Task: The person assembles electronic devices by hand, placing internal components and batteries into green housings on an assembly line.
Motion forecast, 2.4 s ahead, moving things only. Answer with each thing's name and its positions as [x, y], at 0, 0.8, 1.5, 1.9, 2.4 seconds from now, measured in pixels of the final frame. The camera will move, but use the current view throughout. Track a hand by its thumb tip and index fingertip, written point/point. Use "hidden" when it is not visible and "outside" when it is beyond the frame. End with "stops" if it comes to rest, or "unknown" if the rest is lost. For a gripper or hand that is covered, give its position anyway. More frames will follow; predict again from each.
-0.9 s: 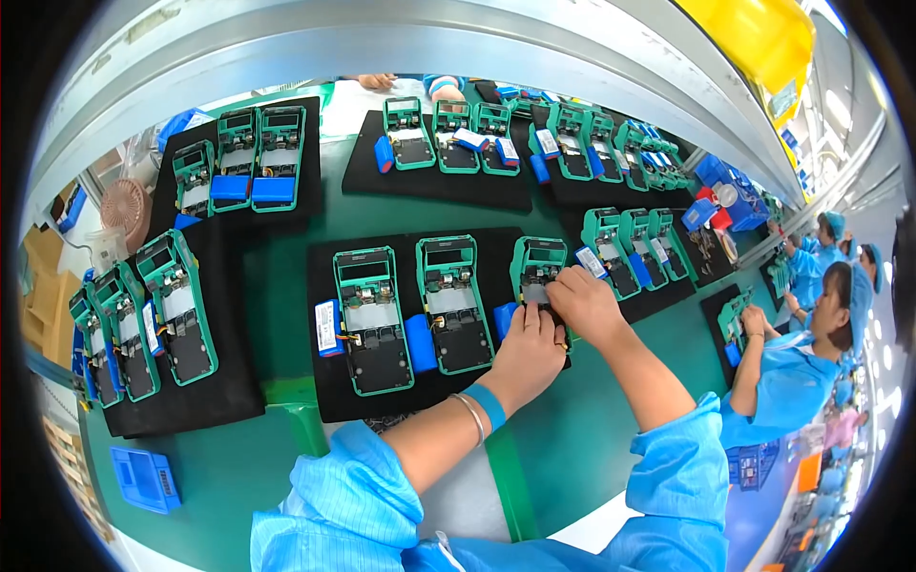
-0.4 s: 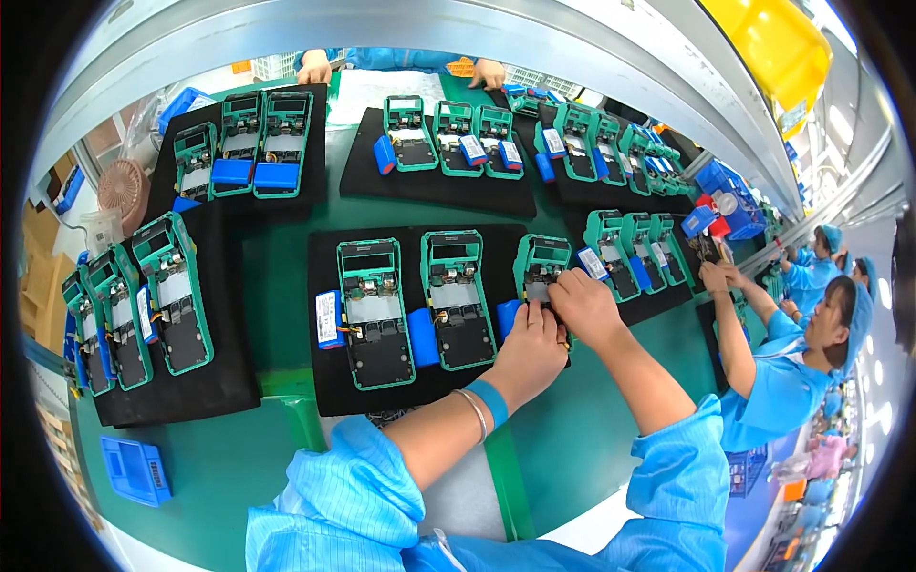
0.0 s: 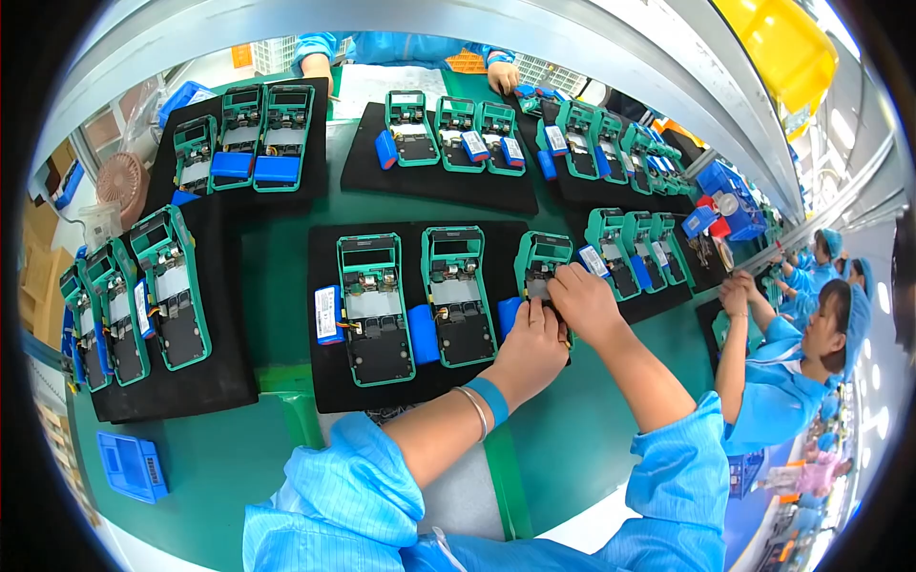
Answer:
black foam tray with three green device housings and batteries: [439, 312] [439, 312] [442, 302] [517, 423] [621, 402]
left hand: [551, 341]/[553, 319] [448, 350]/[449, 288] [314, 334]/[314, 322] [392, 469]/[386, 438] [561, 441]/[548, 415]
right hand: [561, 300]/[562, 295] [582, 315]/[584, 316] [544, 312]/[551, 299] [604, 436]/[609, 414] [684, 409]/[681, 403]

